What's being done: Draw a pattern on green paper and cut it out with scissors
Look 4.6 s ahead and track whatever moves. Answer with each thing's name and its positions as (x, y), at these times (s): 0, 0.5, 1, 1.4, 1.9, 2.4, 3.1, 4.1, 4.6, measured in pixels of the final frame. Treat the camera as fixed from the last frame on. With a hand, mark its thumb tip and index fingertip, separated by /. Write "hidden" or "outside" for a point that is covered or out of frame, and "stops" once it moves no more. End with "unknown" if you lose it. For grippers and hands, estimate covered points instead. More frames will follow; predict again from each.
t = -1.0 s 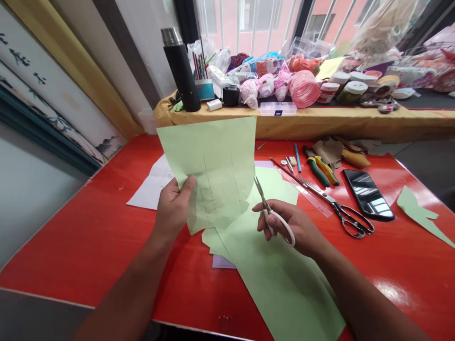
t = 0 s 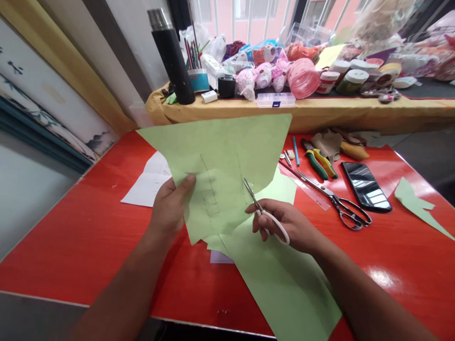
green paper with drawn pattern: (217, 173) (220, 176) (209, 174) (232, 222) (229, 244) (240, 201) (244, 181) (180, 153) (180, 151)
white-handled scissors: (262, 211) (260, 213) (267, 208) (304, 177) (275, 199) (295, 184) (295, 187) (253, 214) (248, 222)
left hand: (197, 172)/(198, 173) (199, 172)/(200, 172) (190, 166)/(193, 169) (217, 192)/(219, 198) (225, 216)/(224, 222) (197, 181)/(212, 185) (232, 190)/(234, 195) (182, 169)/(182, 166) (186, 169)/(188, 162)
right hand: (254, 217)/(247, 215) (250, 219)/(247, 215) (256, 212)/(251, 209) (298, 172)/(282, 182) (262, 206)/(264, 204) (279, 184)/(278, 183) (279, 185)/(278, 189) (249, 219)/(239, 211) (239, 230)/(234, 221)

